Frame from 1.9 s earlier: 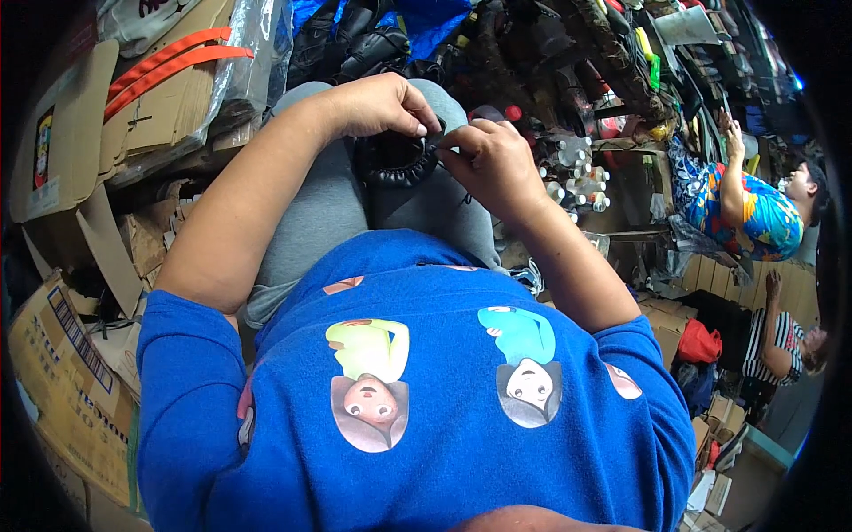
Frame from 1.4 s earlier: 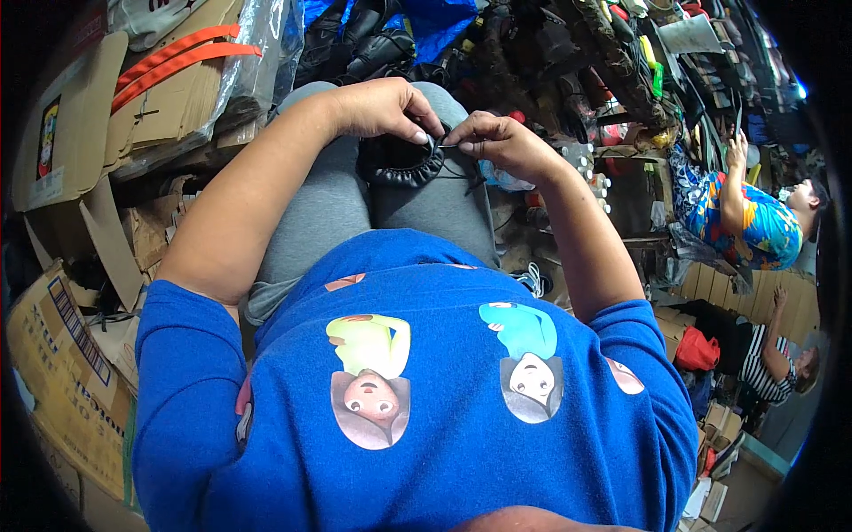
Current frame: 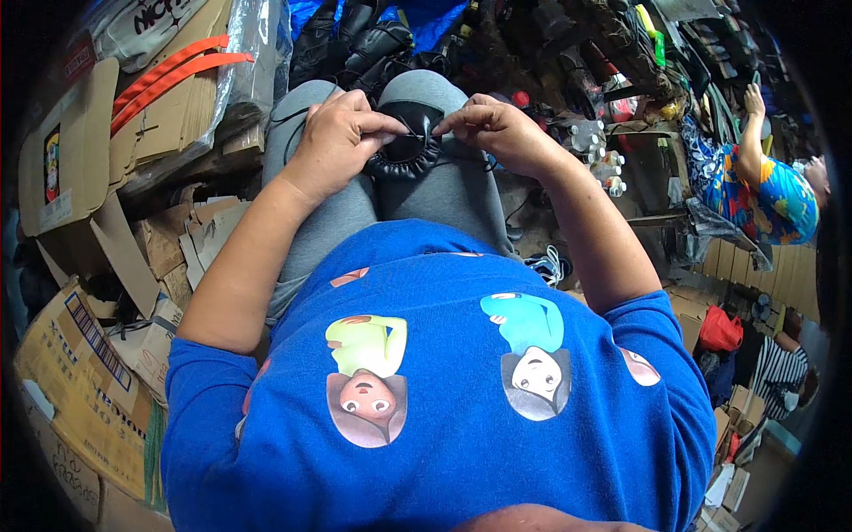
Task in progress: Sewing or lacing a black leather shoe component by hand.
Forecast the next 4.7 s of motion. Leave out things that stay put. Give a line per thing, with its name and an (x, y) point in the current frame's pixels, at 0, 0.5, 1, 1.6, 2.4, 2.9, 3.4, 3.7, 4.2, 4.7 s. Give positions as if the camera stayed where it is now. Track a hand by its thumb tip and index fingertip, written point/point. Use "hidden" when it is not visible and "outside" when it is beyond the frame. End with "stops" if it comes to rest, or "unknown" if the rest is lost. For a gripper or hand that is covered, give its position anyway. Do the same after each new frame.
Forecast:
black sewing thread with needles: (296, 118) (298, 113) (303, 113) (455, 146) (445, 131) (395, 125) (329, 122) (455, 133) (329, 126) (451, 127)
left hand: (383, 140)/(399, 132) (400, 135)/(414, 128) (409, 142)/(413, 131) (396, 135)/(399, 125) (326, 140)/(346, 130) (417, 149)/(426, 176) unknown
right hand: (474, 141)/(437, 132) (454, 143)/(434, 133) (436, 142)/(431, 134) (473, 157)/(478, 155) (477, 128)/(476, 126) (477, 44)/(446, 69) (646, 189)/(649, 184) (488, 146)/(478, 125) (512, 120)/(500, 102) (460, 121)/(448, 112)

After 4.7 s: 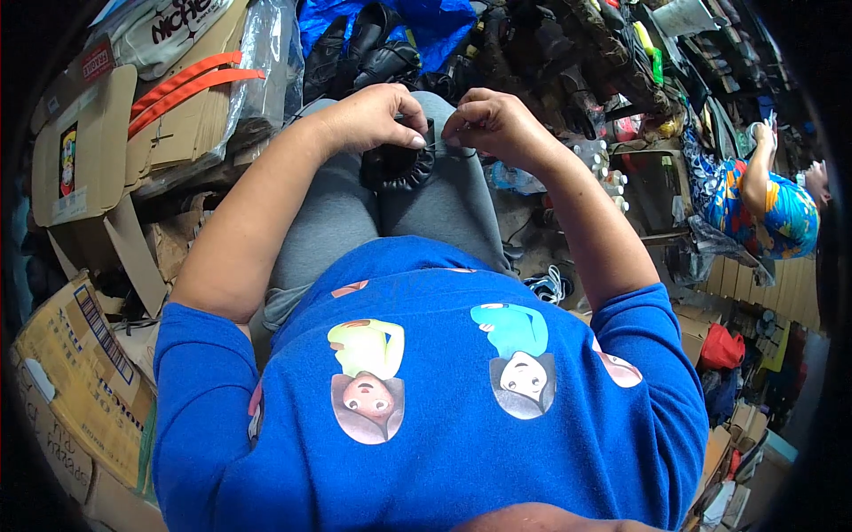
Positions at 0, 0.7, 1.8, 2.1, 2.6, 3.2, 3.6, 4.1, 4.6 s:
black sewing thread with needles: (450, 148) (448, 170) (462, 142) (338, 141) (306, 137) (452, 166) (460, 170) (453, 172) (446, 171)
left hand: (418, 147)/(419, 135) (413, 164)/(433, 153) (342, 75)/(354, 109) (277, 121)/(290, 108) (388, 202)/(393, 175) (401, 154)/(410, 137) (427, 149)/(430, 143) (409, 153)/(433, 148) (406, 153)/(435, 151)
right hand: (459, 142)/(447, 133) (459, 166)/(448, 161) (524, 98)/(513, 124) (531, 149)/(522, 144) (416, 158)/(437, 146) (437, 145)/(453, 149) (482, 170)/(477, 169) (471, 165)/(465, 155) (465, 175)/(450, 163)

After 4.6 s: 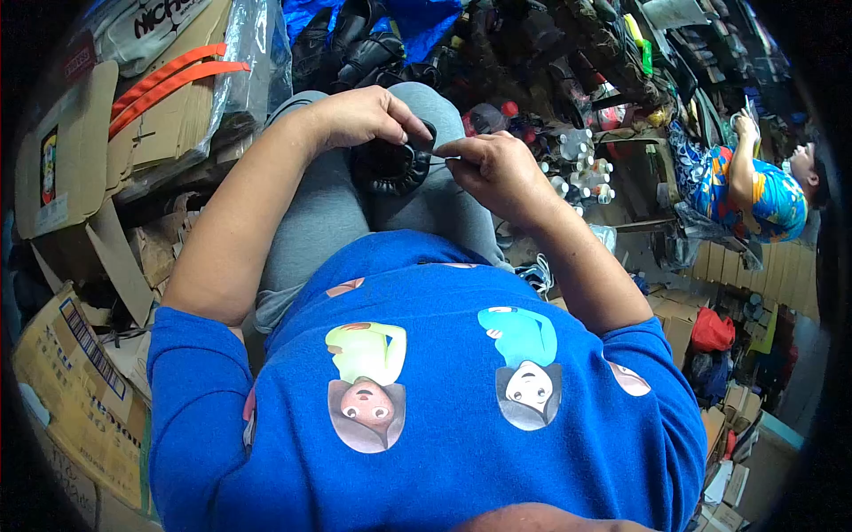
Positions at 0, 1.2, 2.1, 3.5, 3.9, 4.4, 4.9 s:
black leather shoe: (391, 162) (389, 162) (402, 155) (402, 159) (403, 163) (409, 163) (412, 158)
black sewing thread with needles: (441, 162) (446, 159) (291, 132) (290, 132) (294, 127) (295, 123) (449, 164)
left hand: (399, 145)/(427, 141) (407, 150)/(429, 136) (378, 174)/(389, 163) (382, 159)/(397, 154) (384, 160)/(401, 150) (399, 158)/(393, 153) (398, 151)/(399, 143)
right hand: (460, 165)/(444, 154) (448, 154)/(435, 146) (456, 174)/(428, 153) (453, 161)/(430, 153) (449, 169)/(429, 156) (431, 152)/(436, 149) (473, 173)/(478, 170)

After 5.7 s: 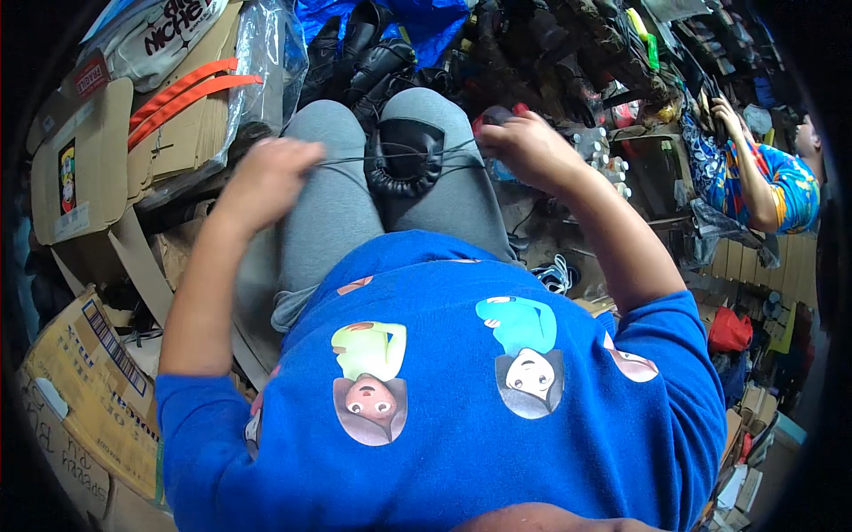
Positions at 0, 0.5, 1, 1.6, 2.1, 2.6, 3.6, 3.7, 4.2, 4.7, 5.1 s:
black sewing thread with needles: (343, 160) (293, 155) (331, 146) (351, 141) (452, 152) (452, 163) (461, 163) (455, 166) (353, 117) (335, 157) (460, 170)
left hand: (299, 168)/(311, 155) (415, 206)/(403, 214) (42, 207)/(37, 205) (328, 176)/(319, 172) (401, 146)/(412, 124) (420, 157)/(426, 149) (382, 167)/(385, 138) (347, 176)/(352, 153) (298, 87)/(301, 125) (269, 124)/(273, 98) (427, 143)/(424, 137)
right hand: (489, 151)/(487, 145) (422, 143)/(411, 156) (619, 208)/(621, 200) (452, 159)/(464, 169) (466, 145)/(452, 134) (451, 164)/(441, 154) (451, 159)/(450, 155) (456, 169)/(458, 159) (520, 113)/(520, 147) (504, 139)/(502, 131) (481, 166)/(496, 172)

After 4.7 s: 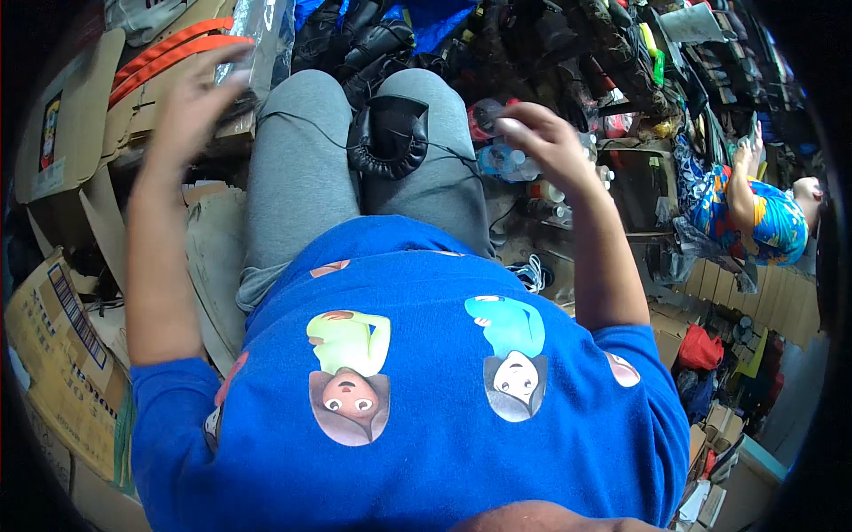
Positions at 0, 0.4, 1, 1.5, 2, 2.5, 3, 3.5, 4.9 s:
black leather shoe: (389, 137) (384, 146) (384, 145) (384, 146) (384, 146) (389, 140) (394, 141) (398, 142) (407, 136)
black sewing thread with needles: (317, 129) (447, 154) (445, 153) (444, 155) (449, 155) (441, 149) (272, 128) (275, 126) (434, 145)
left hand: (252, 87)/(260, 62) (415, 125)/(412, 118) (411, 124)/(421, 122) (406, 131)/(427, 126) (403, 136)/(424, 128) (371, 105)/(395, 99) (368, 140)/(380, 128) (376, 143)/(392, 134) (385, 136)/(386, 130)
right hand: (496, 129)/(494, 122) (469, 153)/(483, 161) (451, 145)/(438, 132) (447, 147)/(436, 135) (439, 144)/(429, 136) (440, 149)/(429, 136) (453, 158)/(428, 141) (449, 143)/(428, 137) (451, 153)/(458, 151)

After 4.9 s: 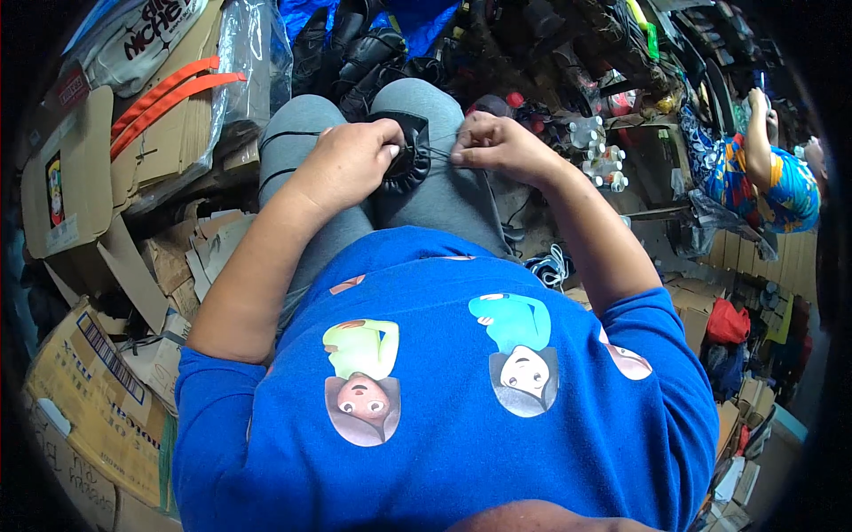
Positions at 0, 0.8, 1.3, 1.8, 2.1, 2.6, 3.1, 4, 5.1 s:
black leather shoe: (409, 154) (390, 153) (390, 153) (390, 153) (394, 164) (390, 168) (395, 170) (389, 158) (395, 158)
black sewing thread with needles: (439, 154) (333, 144) (308, 132) (306, 151) (274, 141) (434, 149) (440, 167) (348, 131) (460, 168)
left hand: (390, 152)/(390, 146) (303, 168)/(309, 161) (400, 211)/(387, 220) (51, 207)/(50, 199) (388, 141)/(403, 118) (406, 147)/(414, 139) (398, 160)/(421, 148) (226, 82)/(246, 112) (368, 198)/(376, 174)
right hand: (457, 160)/(464, 156) (484, 131)/(484, 128) (409, 154)/(409, 157) (612, 198)/(609, 188) (462, 138)/(443, 122) (439, 155)/(432, 145) (446, 151)/(429, 153) (573, 183)/(588, 192) (409, 163)/(422, 144)

